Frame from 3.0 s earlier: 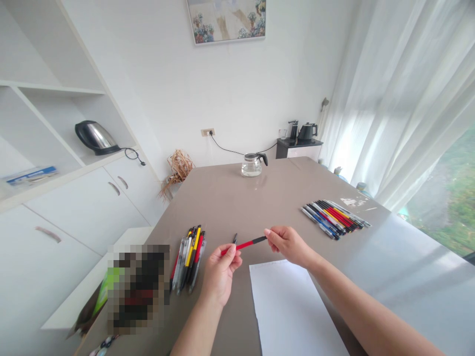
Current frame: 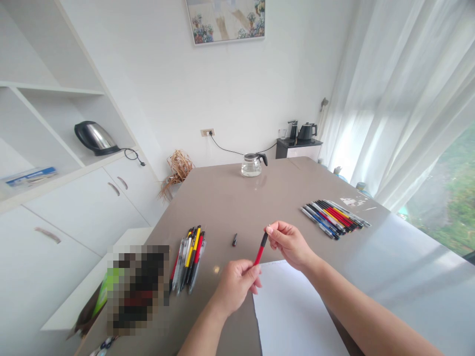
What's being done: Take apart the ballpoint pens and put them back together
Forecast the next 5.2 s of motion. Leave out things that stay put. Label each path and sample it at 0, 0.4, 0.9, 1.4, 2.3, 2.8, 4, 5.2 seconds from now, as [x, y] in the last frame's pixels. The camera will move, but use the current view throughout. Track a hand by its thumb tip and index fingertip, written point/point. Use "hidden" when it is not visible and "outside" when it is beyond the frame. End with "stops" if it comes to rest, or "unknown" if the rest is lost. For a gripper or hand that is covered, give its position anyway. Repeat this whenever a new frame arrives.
red ballpoint pen with black grip: [260, 252] [259, 250] [261, 253] [207, 241] [219, 250] [224, 251] [230, 254] [269, 248]
small black pen clicker cap: [235, 239] [235, 239] [235, 239] [235, 239] [253, 247] [256, 253] [260, 258] hidden
left hand: [259, 266]/[262, 279] [256, 263]/[261, 276] [259, 266]/[261, 282] [217, 244]/[221, 244] [234, 249]/[233, 249] [238, 251]/[238, 250] [242, 254]/[242, 254] [264, 270]/[262, 257]
right hand: [270, 229]/[270, 235] [269, 229]/[261, 229] [270, 229]/[270, 236] [248, 241]/[247, 241] [262, 247]/[257, 245] [262, 254]/[262, 252] [262, 261]/[259, 258] [289, 229]/[285, 230]

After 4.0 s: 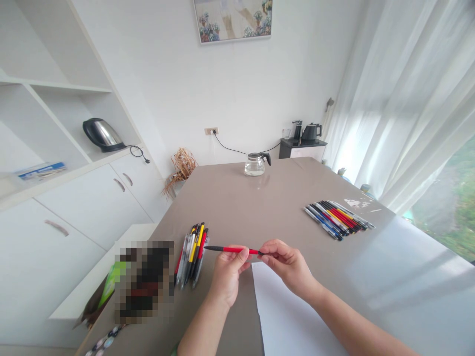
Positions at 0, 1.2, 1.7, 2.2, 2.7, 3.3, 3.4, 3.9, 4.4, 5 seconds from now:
red ballpoint pen with black grip: [235, 250] [273, 246] [317, 237] [316, 238] [314, 238] [312, 239] [312, 240] [312, 240] [312, 226] [317, 250]
left hand: [247, 251]/[246, 250] [268, 267]/[265, 254] outside/[310, 322] outside/[310, 323] unknown
right hand: [266, 258]/[263, 255] [293, 227]/[289, 228] [332, 217]/[327, 214] [335, 216]/[324, 214] [333, 217]/[321, 214] [330, 216]/[320, 214] [326, 217]/[320, 214] [327, 215]/[320, 214] [319, 216]/[309, 218] [300, 247]/[294, 249]

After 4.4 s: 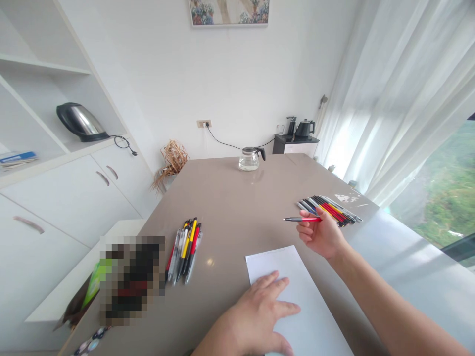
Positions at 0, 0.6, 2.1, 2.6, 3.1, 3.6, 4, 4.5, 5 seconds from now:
red ballpoint pen with black grip: [307, 220] [311, 242] [312, 242] [311, 241] [327, 231] [326, 225] [338, 233] [336, 230] [320, 222]
right hand: [314, 209]/[304, 212] [294, 240]/[289, 243] [297, 246]/[293, 250] [296, 244]/[296, 250] [315, 224]/[309, 230] [342, 217]/[327, 217] [367, 220]/[360, 238] [370, 218]/[355, 234] [341, 217]/[335, 218]

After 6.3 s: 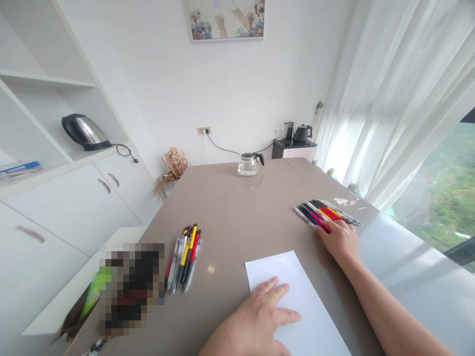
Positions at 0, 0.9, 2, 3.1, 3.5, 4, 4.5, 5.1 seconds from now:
yellow ballpoint pen with black grip: [191, 243] [191, 243] [191, 243] [191, 243] [195, 243] [252, 236] [268, 251] [271, 251]
left hand: outside/[302, 321] outside/[300, 320] [289, 342]/[294, 321] [193, 255]/[187, 260] [194, 254]/[188, 259] [235, 251]/[235, 256] [249, 260]/[252, 255] [248, 257]/[251, 260]
right hand: [320, 227]/[321, 224] [321, 228]/[327, 236] [283, 267]/[290, 275] [285, 270]/[292, 277] [284, 269]/[291, 276] [284, 264]/[287, 269] [292, 243]/[287, 245] [293, 245]/[289, 247]

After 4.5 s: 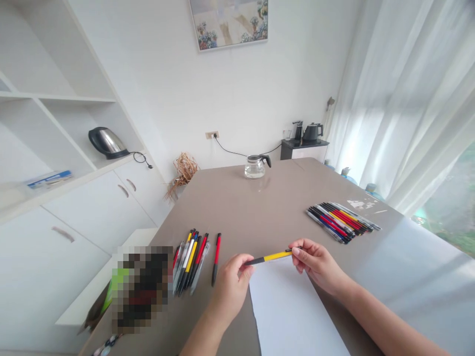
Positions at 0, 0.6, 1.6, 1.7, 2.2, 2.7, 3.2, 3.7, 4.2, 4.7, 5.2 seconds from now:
left hand: [251, 266]/[254, 261] [250, 263]/[253, 266] [246, 260]/[249, 269] [250, 264]/[251, 262] [249, 262]/[250, 269] [249, 262]/[251, 272] [249, 262]/[251, 273] [249, 262]/[252, 269] [249, 262]/[250, 269] [249, 261]/[249, 261] [242, 256]/[244, 253]
right hand: [296, 250]/[291, 252] [297, 252]/[294, 254] [297, 254]/[294, 256] [298, 253]/[295, 254] [298, 252]/[295, 254] [298, 252]/[295, 254] [298, 252]/[295, 253] [298, 252]/[294, 254] [298, 251]/[294, 253] [298, 251]/[295, 253] [291, 264]/[287, 266]

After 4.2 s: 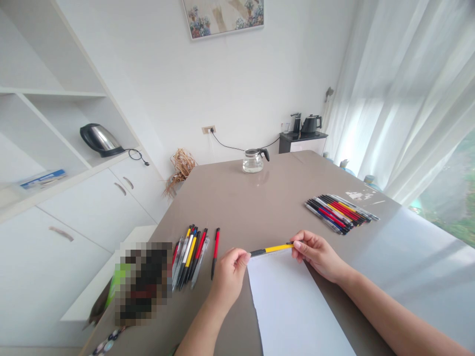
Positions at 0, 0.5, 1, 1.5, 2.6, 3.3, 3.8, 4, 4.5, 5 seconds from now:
yellow ballpoint pen with black grip: [272, 249] [271, 248] [266, 252] [265, 253] [266, 263] [273, 262] [270, 259] stops
left hand: [248, 255]/[249, 262] [247, 254]/[248, 254] [240, 249]/[243, 247] [242, 252]/[243, 244] [245, 248]/[247, 247] [255, 252]/[257, 251] [252, 251]/[253, 247] [246, 248]/[248, 245] [241, 246]/[243, 243] [249, 251]/[249, 243]
right hand: [296, 243]/[293, 245] [297, 243]/[293, 245] [290, 256]/[285, 258] [287, 261]/[281, 260] [284, 271]/[276, 266] [285, 270]/[269, 263] [283, 266]/[275, 266] stops

